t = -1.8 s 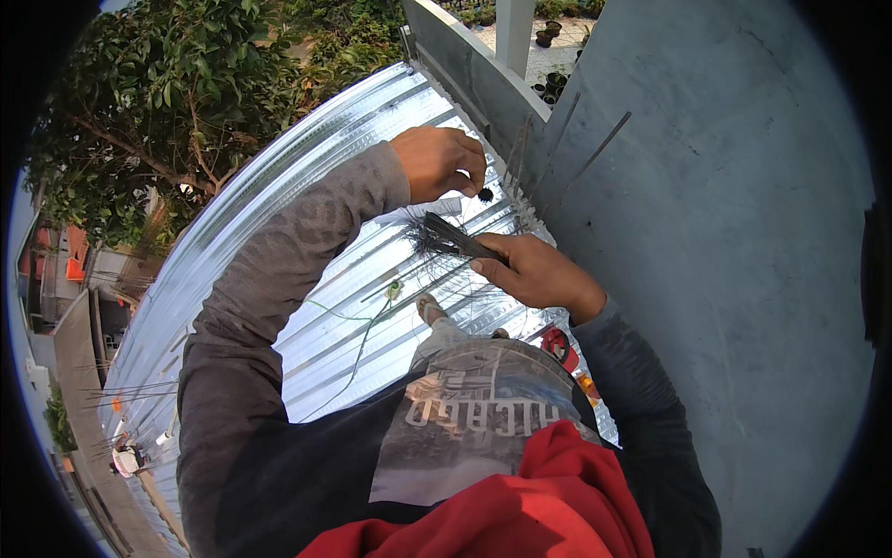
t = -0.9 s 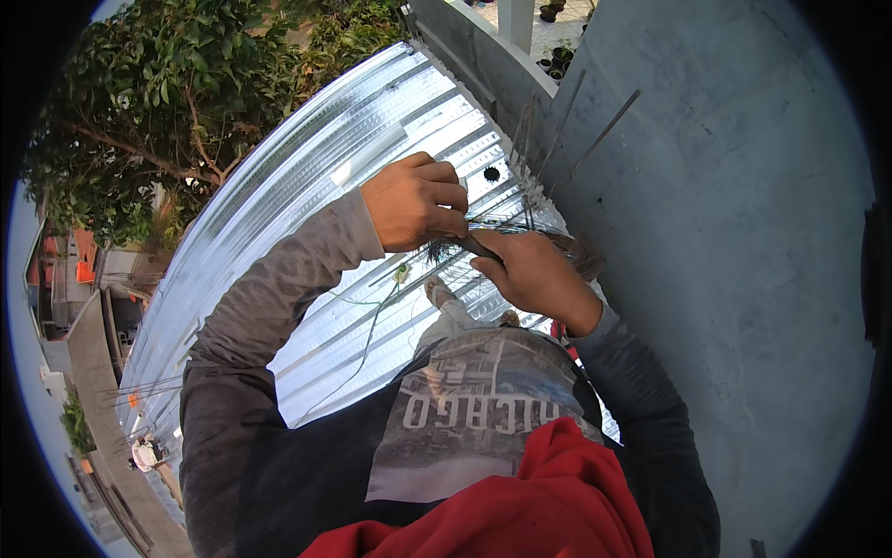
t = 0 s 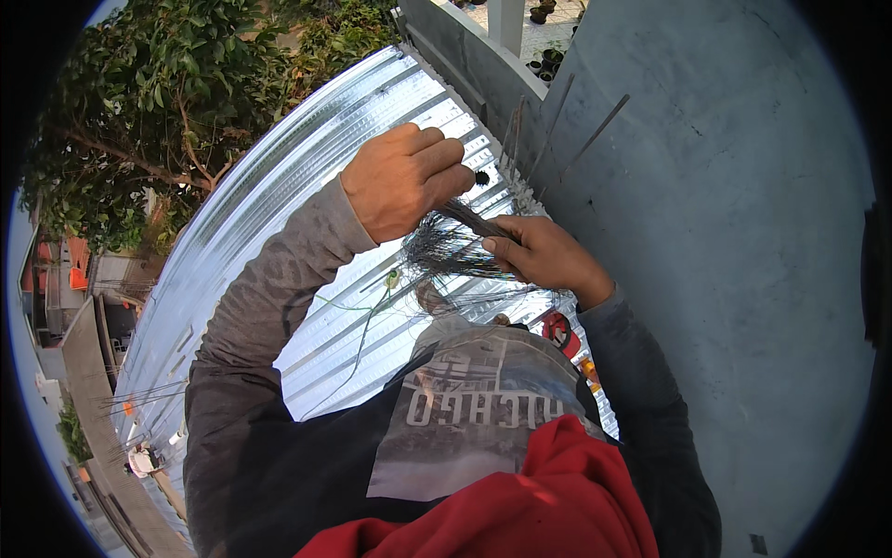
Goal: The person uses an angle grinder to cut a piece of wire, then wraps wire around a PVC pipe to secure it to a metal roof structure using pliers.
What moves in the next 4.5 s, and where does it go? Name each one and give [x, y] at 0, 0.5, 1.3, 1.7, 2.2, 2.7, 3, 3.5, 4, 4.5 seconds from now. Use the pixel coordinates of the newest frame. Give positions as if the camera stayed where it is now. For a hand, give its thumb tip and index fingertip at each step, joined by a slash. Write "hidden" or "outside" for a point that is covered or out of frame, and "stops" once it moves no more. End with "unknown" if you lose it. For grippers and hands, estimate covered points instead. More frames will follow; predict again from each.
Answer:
coiled bundle of dark tie wire: [467, 248] [490, 239] [515, 243] [511, 247] [499, 262] [510, 212] [484, 208] [390, 224] [368, 271] [377, 269]
single thin wire strand: hidden hidden hidden [437, 231] [409, 149] hidden hidden hidden hidden hidden
left hand: [446, 189]/[457, 179] [496, 139]/[507, 137] [466, 167]/[471, 168] [406, 246]/[405, 244] [361, 109]/[365, 103] [296, 302]/[298, 300] [364, 288]/[348, 281] [406, 232]/[410, 236] [366, 274]/[373, 268] [331, 263]/[345, 270]
right hand: [485, 243]/[497, 256] [488, 216]/[496, 229] [481, 283]/[492, 273] [520, 228]/[530, 225] [504, 237]/[511, 243] [511, 156]/[498, 161] [469, 151]/[461, 159] [388, 137]/[408, 166] [388, 301]/[384, 289] [438, 275]/[424, 258]

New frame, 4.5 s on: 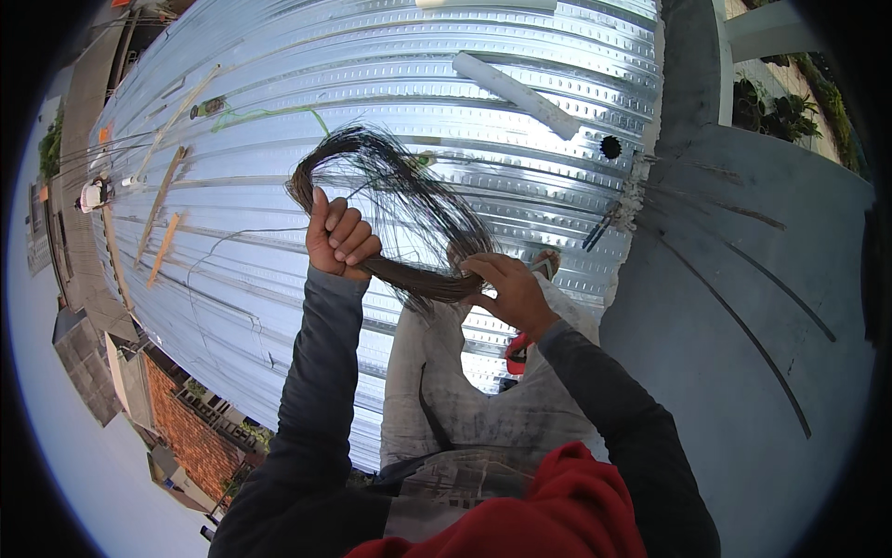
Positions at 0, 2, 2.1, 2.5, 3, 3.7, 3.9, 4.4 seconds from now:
coiled bundle of dark tie wire: [390, 220] [439, 283] [439, 283] [439, 283] [439, 283] hidden hidden hidden
single thin wire strand: hidden [485, 172] [471, 185] [460, 213] hidden hidden hidden hidden
gray PVC pipe with blue print: [516, 95] [516, 95] [516, 95] [522, 92] [617, 175] [634, 170] [617, 149] [586, 118]
left hand: [312, 189]/[326, 226] [513, 129]/[513, 141] [501, 154]/[496, 162] [468, 203]/[469, 200] [589, 152]/[600, 108] [618, 171]/[631, 147] [614, 170]/[628, 151] [598, 150]/[614, 124]
right hand: [467, 301]/[469, 263] [624, 142]/[626, 136] [599, 146]/[607, 139] [560, 134]/[571, 110] [638, 172]/[660, 157] [629, 195]/[645, 182] [622, 181]/[636, 169] [614, 215]/[629, 212]

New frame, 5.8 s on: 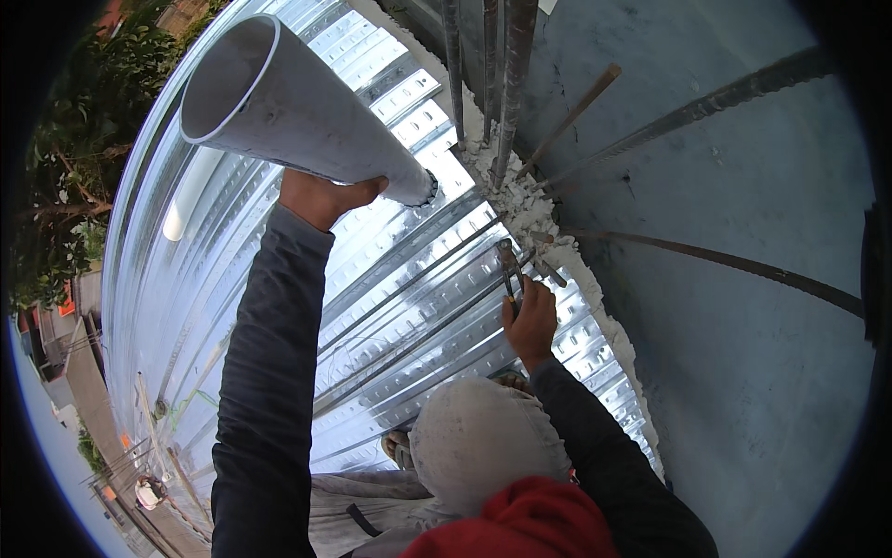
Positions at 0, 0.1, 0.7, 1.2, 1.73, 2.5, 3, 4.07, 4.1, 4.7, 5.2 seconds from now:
single thin wire strand: hidden hidden hidden hidden [406, 357] [313, 281] hidden hidden hidden hidden [394, 151]
gray PVC pipe with blue print: [307, 119] [337, 136] [315, 178] [304, 211] [355, 268] [366, 199] [377, 147] [344, 157] [345, 160] [371, 149] [355, 149]
blue-handled pliers: [511, 276] [509, 274] [524, 282] [519, 300] stops
left hand: [377, 188]/[364, 135] [394, 197]/[379, 147] [412, 177]/[372, 92] [394, 174]/[351, 76] [360, 325]/[356, 314] [312, 298]/[315, 290] [425, 205]/[404, 147] [397, 200]/[397, 174] [397, 200]/[398, 175] [411, 203]/[401, 160] [385, 156]/[390, 148]
right hand: [507, 297]/[528, 275] [507, 297]/[527, 273] [522, 315]/[542, 286] [396, 208]/[433, 117] [376, 176]/[380, 115] [385, 190]/[395, 125] [403, 196]/[399, 142] [436, 139]/[436, 138] [436, 140]/[436, 138] [423, 188]/[412, 149] [408, 184]/[409, 148]

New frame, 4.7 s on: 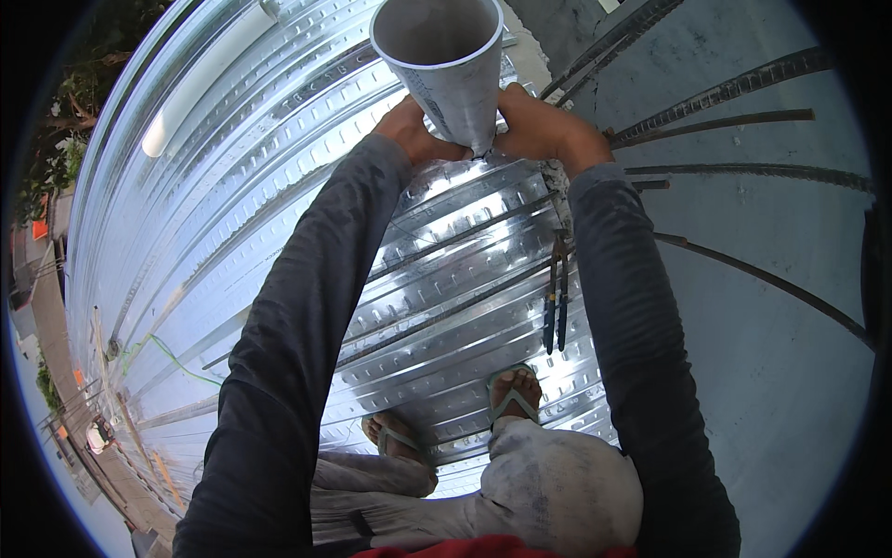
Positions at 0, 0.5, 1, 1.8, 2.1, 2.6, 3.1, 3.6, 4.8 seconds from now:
single thin wire strand: hidden [457, 93] [457, 118] [489, 125] [490, 146] [476, 166] [471, 168] [473, 161] [478, 165]
gray PVC pipe with blue print: [450, 77] [505, 52] [512, 50] [439, 71] [431, 72] [448, 95] [452, 79] [446, 76] [453, 81]
left hand: [468, 157]/[464, 105] [444, 96]/[452, 89] [454, 124]/[467, 117] [483, 149]/[457, 113] [480, 150]/[454, 117] [480, 165]/[463, 125] [480, 158]/[453, 118] [477, 156]/[452, 117] [471, 153]/[450, 117]
right hand: [490, 143]/[484, 95] [483, 132]/[489, 92] [498, 133]/[504, 112] [510, 111]/[505, 109] [503, 158]/[505, 150] [462, 182]/[489, 156] [426, 191]/[481, 157] [464, 165]/[486, 164] [487, 172]/[496, 171]

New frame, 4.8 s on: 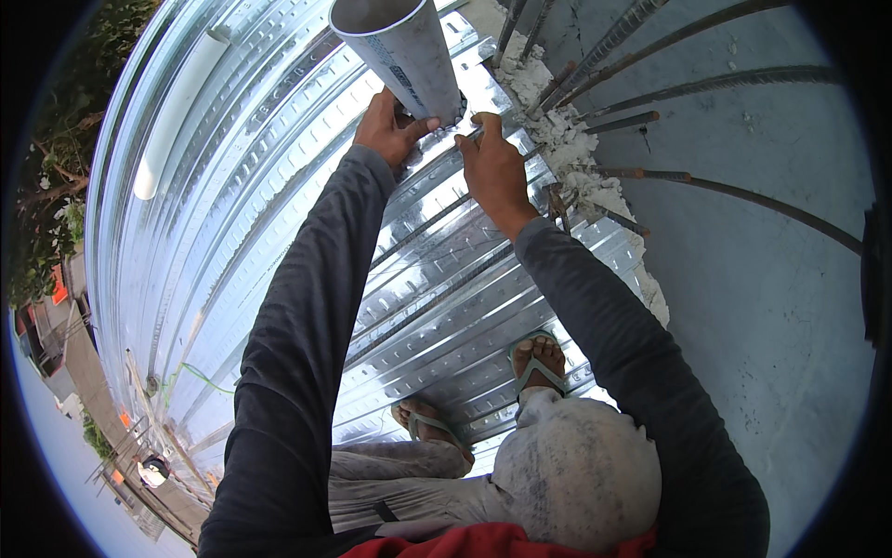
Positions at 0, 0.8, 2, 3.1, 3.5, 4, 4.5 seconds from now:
blue-handled pliers: [559, 212] [559, 212] [559, 212] [574, 253] [476, 237] [488, 199] [487, 174]
right hand: [461, 138]/[472, 136] [465, 124]/[464, 120] [473, 128]/[476, 123] [571, 276]/[576, 246] [482, 270]/[474, 240] [502, 222]/[499, 182] [505, 215]/[508, 182]

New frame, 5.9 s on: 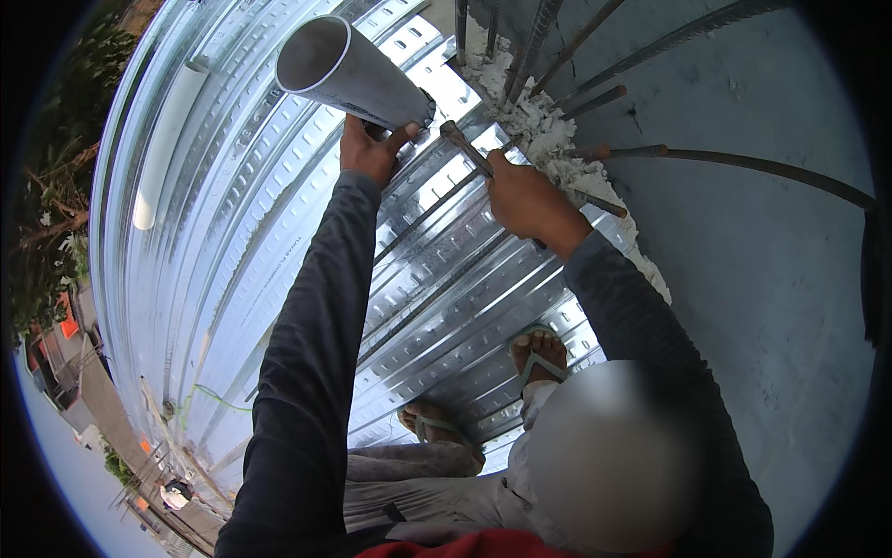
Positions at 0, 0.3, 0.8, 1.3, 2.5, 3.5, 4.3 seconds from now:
gray PVC pipe with blue print: [355, 77] [360, 74] [369, 89] [366, 93] [381, 87] stops
blue-handled pliers: [484, 166] [490, 179] [486, 178] [490, 173] [479, 206] [478, 200] [477, 168]
left hand: [418, 128]/[379, 99] [420, 129]/[382, 99] [428, 135]/[389, 101] [425, 130]/[403, 105] stops
right hand: [492, 185]/[498, 174] [481, 199]/[490, 195] [494, 210]/[507, 168] [499, 206]/[505, 167] [497, 233]/[487, 203] [501, 245]/[485, 240] [492, 195]/[502, 197]

